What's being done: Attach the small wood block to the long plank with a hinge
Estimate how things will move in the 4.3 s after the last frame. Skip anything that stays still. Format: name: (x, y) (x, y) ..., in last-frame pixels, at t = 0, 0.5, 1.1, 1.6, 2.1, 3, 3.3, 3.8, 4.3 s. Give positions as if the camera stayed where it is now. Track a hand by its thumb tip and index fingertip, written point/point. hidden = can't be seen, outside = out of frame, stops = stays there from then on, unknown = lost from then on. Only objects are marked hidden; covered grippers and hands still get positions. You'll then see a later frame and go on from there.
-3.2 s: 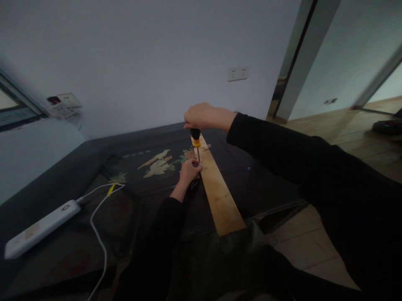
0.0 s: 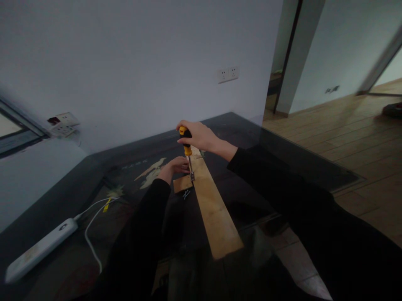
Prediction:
left hand: (192, 165)/(193, 161) (190, 162)/(191, 164) (193, 170)/(193, 169) (197, 177)/(196, 169) (196, 177)/(195, 169) (196, 178)/(197, 173) stops
right hand: (180, 141)/(177, 131) (186, 137)/(184, 127) (188, 136)/(187, 127) (186, 137)/(186, 128) (188, 137)/(185, 127) (184, 135)/(185, 133) (181, 138)/(180, 131) (178, 136)/(182, 129) (185, 137)/(186, 133)

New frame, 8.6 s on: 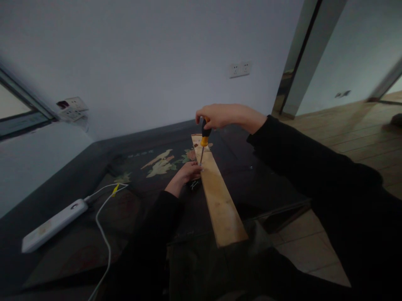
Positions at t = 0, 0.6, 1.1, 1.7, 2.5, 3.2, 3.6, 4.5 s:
right hand: (201, 132)/(197, 125) (195, 128)/(198, 120) (195, 121)/(201, 118) (192, 126)/(200, 121) (196, 130)/(199, 125) (199, 127)/(199, 122) unknown

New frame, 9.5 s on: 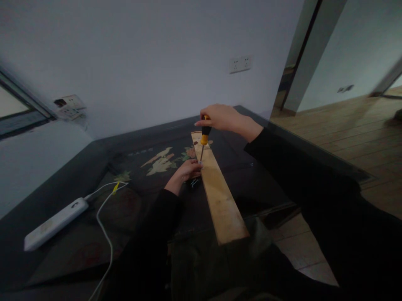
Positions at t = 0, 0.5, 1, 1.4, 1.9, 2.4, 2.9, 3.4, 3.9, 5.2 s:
yellow and black screwdriver: (205, 138) (205, 137) (205, 137) (205, 138) (207, 134) (226, 132) (234, 137) (236, 141) (235, 141) (231, 147)
right hand: (198, 123)/(201, 122) (200, 123)/(200, 124) (201, 124)/(200, 125) (202, 124)/(201, 125) (202, 121)/(201, 120) (227, 118)/(226, 118) (242, 126)/(242, 128) (244, 130)/(245, 133) (244, 131)/(247, 135) (238, 149)/(239, 145)

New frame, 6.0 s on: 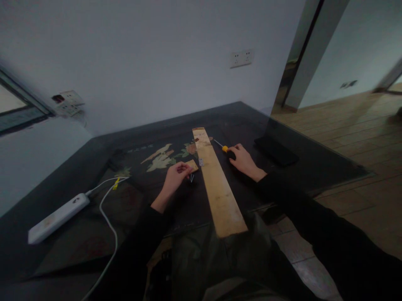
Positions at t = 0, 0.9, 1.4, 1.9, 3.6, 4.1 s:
small silver screw: (187, 168) (199, 156) (200, 155) (201, 160) (200, 160) hidden
left hand: (193, 168)/(190, 170) (200, 157)/(199, 155) (201, 157)/(199, 154) (199, 161)/(198, 165) (198, 152)/(200, 153) (233, 154)/(237, 156)
right hand: (231, 159)/(227, 152) (204, 156)/(198, 155) (201, 160)/(196, 155) (202, 161)/(200, 159) (201, 164)/(202, 163) unknown

